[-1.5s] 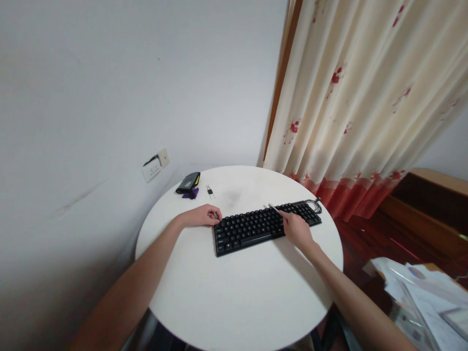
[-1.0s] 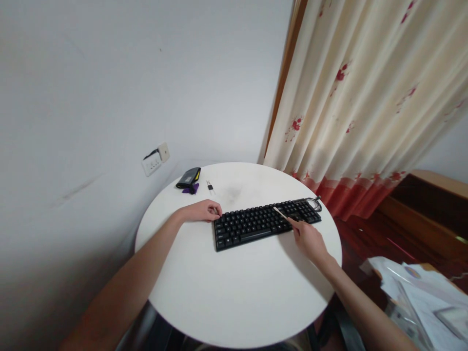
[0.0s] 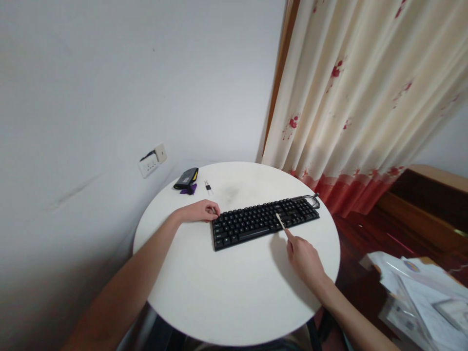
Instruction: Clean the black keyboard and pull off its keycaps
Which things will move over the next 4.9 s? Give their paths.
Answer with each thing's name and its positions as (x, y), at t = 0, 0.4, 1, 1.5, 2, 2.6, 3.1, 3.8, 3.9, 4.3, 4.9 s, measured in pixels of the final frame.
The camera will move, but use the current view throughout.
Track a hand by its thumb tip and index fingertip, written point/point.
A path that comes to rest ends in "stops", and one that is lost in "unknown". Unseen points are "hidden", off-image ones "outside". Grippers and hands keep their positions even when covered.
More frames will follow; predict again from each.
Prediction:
white cleaning brush: (284, 227) (286, 234) (284, 205) (284, 212) (286, 223) (289, 233) (304, 225) (281, 205) (281, 208) (288, 224) (296, 236)
right hand: (291, 244)/(286, 230) (295, 253)/(289, 237) (291, 213)/(285, 207) (291, 220)/(285, 212) (295, 236)/(288, 224) (300, 249)/(292, 235) (315, 240)/(307, 229) (286, 211)/(282, 206) (286, 214)/(280, 208) (297, 237)/(291, 226) (307, 252)/(299, 240)

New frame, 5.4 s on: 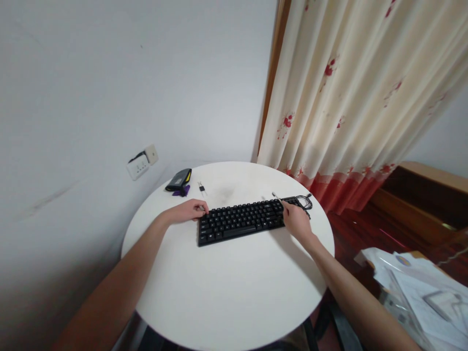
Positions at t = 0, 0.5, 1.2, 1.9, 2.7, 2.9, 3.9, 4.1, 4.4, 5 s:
white cleaning brush: (281, 201) (280, 207) (288, 219) (296, 232) (282, 203) (286, 207) (300, 234) (304, 229) (299, 206) (298, 219)
right hand: (286, 207)/(281, 203) (286, 216)/(280, 209) (296, 232)/(290, 222) (309, 250)/(301, 236) (288, 209)/(283, 205) (293, 216)/(287, 209) (312, 253)/(304, 239) (318, 246)/(309, 234) (306, 214)/(300, 209) (306, 230)/(299, 220)

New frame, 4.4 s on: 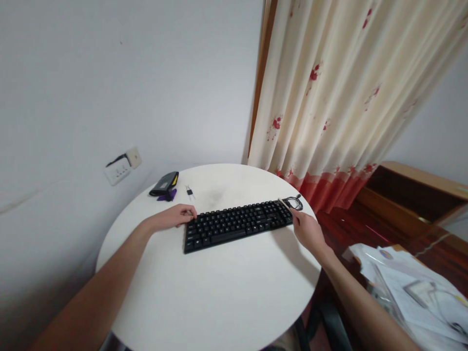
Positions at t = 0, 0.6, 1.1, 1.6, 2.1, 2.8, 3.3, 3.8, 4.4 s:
white cleaning brush: (288, 208) (287, 220) (299, 231) (284, 205) (295, 221) (298, 209) (294, 214) (306, 229) (291, 206)
right hand: (295, 216)/(289, 210) (296, 231)/(289, 222) (311, 245)/(301, 234) (290, 212)/(285, 206) (303, 233)/(296, 224) (304, 217)/(299, 210) (302, 224)/(295, 216) (319, 242)/(308, 232) (297, 212)/(292, 206)

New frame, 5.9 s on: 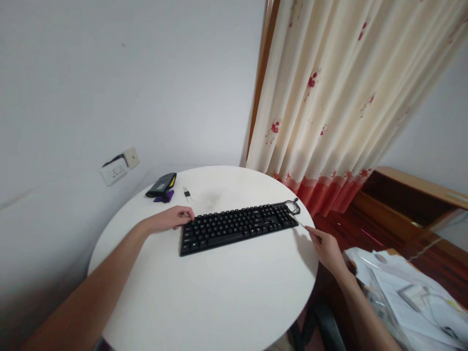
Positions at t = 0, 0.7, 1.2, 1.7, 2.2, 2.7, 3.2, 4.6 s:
white cleaning brush: (302, 224) (306, 218) (301, 190) (282, 182) (280, 185) (281, 185) hidden (280, 187)
left hand: (191, 220)/(193, 223) (192, 221)/(192, 223) (197, 217)/(195, 222) (196, 217)/(194, 222) (195, 218)/(194, 222) (195, 218)/(195, 221) (194, 218)/(193, 221) (163, 205)/(161, 204)
right hand: (309, 233)/(304, 227) (314, 228)/(310, 223) (305, 199)/(303, 199) (283, 181)/(286, 183) (282, 189)/(283, 189) (283, 189)/(284, 189) (268, 178)/(267, 181) (244, 204)/(243, 207)

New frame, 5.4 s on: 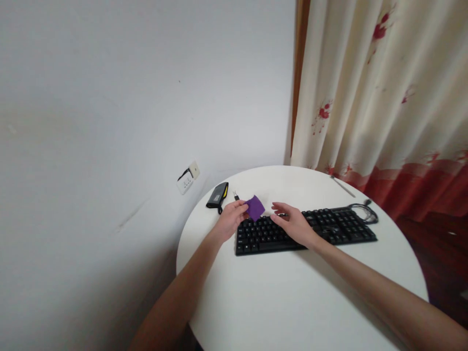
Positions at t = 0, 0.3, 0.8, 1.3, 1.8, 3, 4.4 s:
purple cloth: (254, 208) (269, 220) (269, 224) (269, 227) (274, 223) (273, 219) (270, 226)
left hand: (249, 206)/(250, 206) (263, 214)/(266, 211) (267, 221)/(267, 213) (270, 220)/(272, 216) (271, 222)/(272, 213) (269, 221)/(270, 213) (250, 232)/(247, 237)
right hand: (272, 215)/(271, 205) (269, 219)/(269, 219) (270, 223)/(268, 221) (272, 221)/(273, 215) (274, 217)/(275, 212) (270, 223)/(267, 221) (270, 227)/(270, 226)

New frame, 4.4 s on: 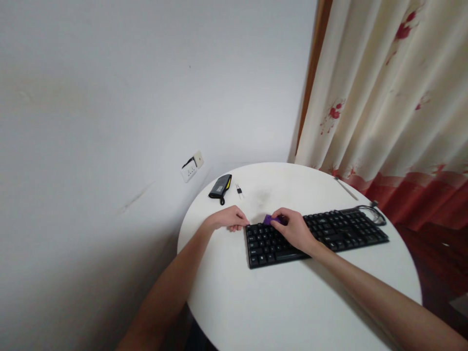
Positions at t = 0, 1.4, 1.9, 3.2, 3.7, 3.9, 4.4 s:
purple cloth: (272, 220) (251, 230) (253, 240) (257, 247) (260, 258) (258, 244) (257, 237)
right hand: (272, 221)/(272, 221) (253, 233)/(246, 235) (253, 241)/(246, 245) (258, 249)/(251, 251) (260, 259)/(253, 263) (259, 249)/(251, 251) (257, 241)/(251, 242)

